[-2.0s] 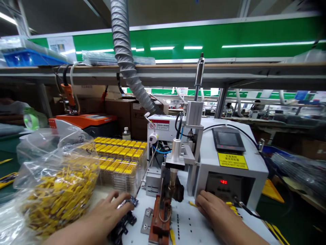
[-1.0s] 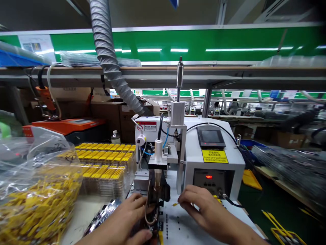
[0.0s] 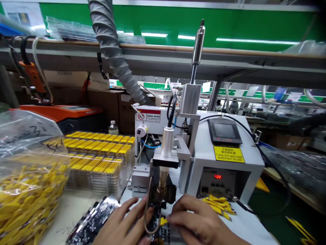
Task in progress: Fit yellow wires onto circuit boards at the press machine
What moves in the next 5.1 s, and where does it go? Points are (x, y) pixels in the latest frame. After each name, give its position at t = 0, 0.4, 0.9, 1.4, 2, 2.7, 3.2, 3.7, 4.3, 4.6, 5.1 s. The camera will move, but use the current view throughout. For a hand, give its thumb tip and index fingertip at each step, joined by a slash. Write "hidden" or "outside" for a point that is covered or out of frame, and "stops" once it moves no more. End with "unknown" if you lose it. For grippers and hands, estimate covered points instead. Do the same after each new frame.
black circuit board: (158, 230) (157, 232) (157, 230) (157, 228) (158, 227) (158, 225) (157, 223) stops
short yellow wire: (166, 220) (173, 220) (173, 220) (170, 222) (170, 221) (171, 219) stops
left hand: (145, 234)/(155, 211) (149, 239)/(160, 219) (147, 232)/(159, 218) (147, 240)/(161, 225) (150, 234)/(160, 224) (148, 232)/(166, 219) (149, 231)/(165, 218) (148, 229)/(161, 212) (147, 229)/(158, 204) stops
right hand: (177, 224)/(166, 224) (173, 232)/(165, 228) (176, 227)/(163, 225) (177, 224)/(166, 225) (178, 224)/(166, 223) (174, 223)/(166, 223) (176, 222)/(166, 222) (171, 222)/(166, 220) (173, 226)/(167, 223) (169, 230)/(167, 223) (172, 230)/(167, 225)

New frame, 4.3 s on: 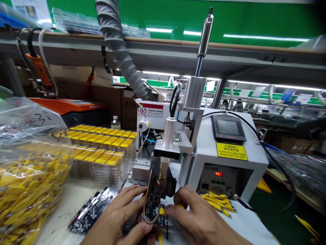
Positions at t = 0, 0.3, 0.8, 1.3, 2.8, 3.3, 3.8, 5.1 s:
black circuit board: (154, 214) (153, 212) (154, 213) (153, 212) (153, 210) (154, 213) (151, 223) (153, 223)
short yellow wire: (170, 210) (171, 210) (171, 209) (170, 209) (174, 213) (174, 213) (174, 225) (172, 226)
short yellow wire: hidden hidden hidden hidden (205, 220) (216, 233) hidden (164, 210)
left hand: (145, 220)/(157, 196) (146, 219)/(158, 197) (145, 222)/(157, 198) (143, 224)/(155, 201) (144, 223)/(151, 196) (145, 224)/(151, 196) (145, 239)/(153, 208) (144, 234)/(154, 206)
right hand: (171, 218)/(165, 214) (167, 222)/(165, 215) (170, 221)/(166, 216) (171, 216)/(166, 215) (220, 225)/(212, 229) outside (192, 223)/(188, 238) (181, 216)/(162, 214)

